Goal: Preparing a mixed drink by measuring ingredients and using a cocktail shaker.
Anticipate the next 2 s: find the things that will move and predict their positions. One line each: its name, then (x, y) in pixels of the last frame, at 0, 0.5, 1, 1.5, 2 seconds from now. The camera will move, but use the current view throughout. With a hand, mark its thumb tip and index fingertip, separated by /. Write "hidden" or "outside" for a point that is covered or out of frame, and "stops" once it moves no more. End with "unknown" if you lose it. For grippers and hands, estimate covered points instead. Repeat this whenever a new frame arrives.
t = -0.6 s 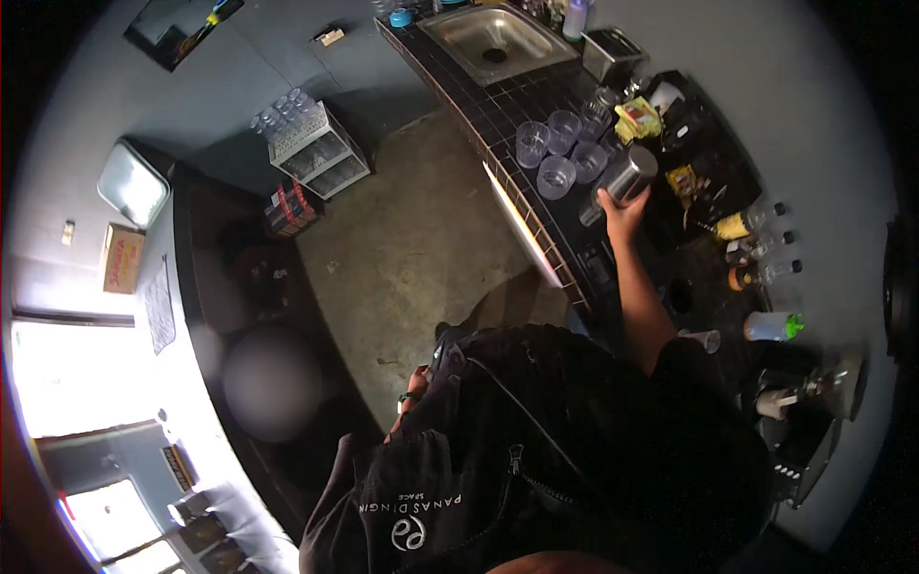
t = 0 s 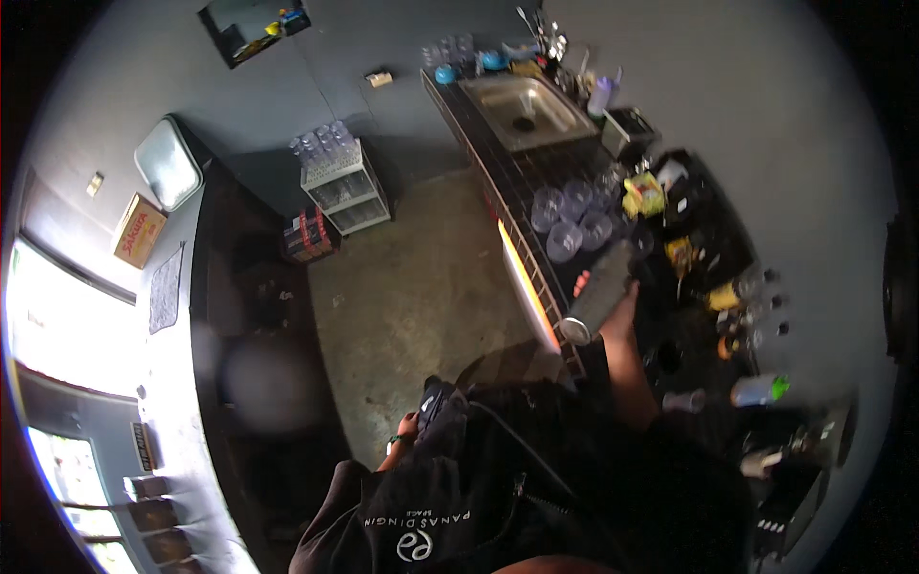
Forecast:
stainless steel cocktail shaker: (600, 291) (704, 243) (704, 339) (519, 307) (407, 285)
left hand: (420, 410)/(418, 412) (415, 390)/(415, 385) (375, 413)/(377, 409) (343, 356)/(352, 357) (370, 264)/(401, 261)
right hand: (646, 283)/(604, 264) (724, 275)/(666, 206) (722, 347)/(714, 298) (575, 295)/(565, 274) (443, 309)/(448, 300)

